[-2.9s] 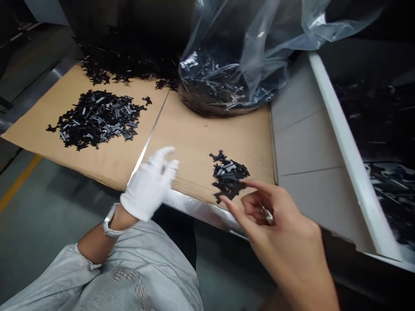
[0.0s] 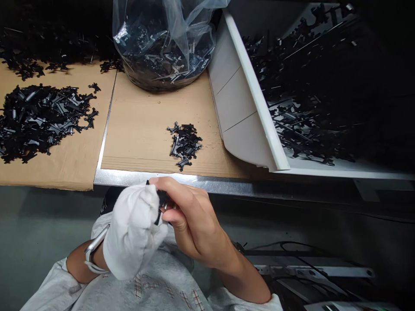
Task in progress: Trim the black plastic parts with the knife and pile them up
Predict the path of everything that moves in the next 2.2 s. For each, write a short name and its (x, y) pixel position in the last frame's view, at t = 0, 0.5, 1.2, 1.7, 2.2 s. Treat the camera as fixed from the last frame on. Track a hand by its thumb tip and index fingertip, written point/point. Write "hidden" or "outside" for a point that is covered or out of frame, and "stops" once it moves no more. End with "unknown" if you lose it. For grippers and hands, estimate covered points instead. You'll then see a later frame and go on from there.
small metal trimming knife: hidden hidden (200, 178) (213, 138) (223, 157)
black plastic part: (161, 201) (163, 205) (164, 186) hidden hidden
right hand: (157, 213)/(145, 185) (164, 213)/(142, 184) (173, 174)/(173, 183) (196, 135)/(198, 141) (192, 151)/(190, 156)

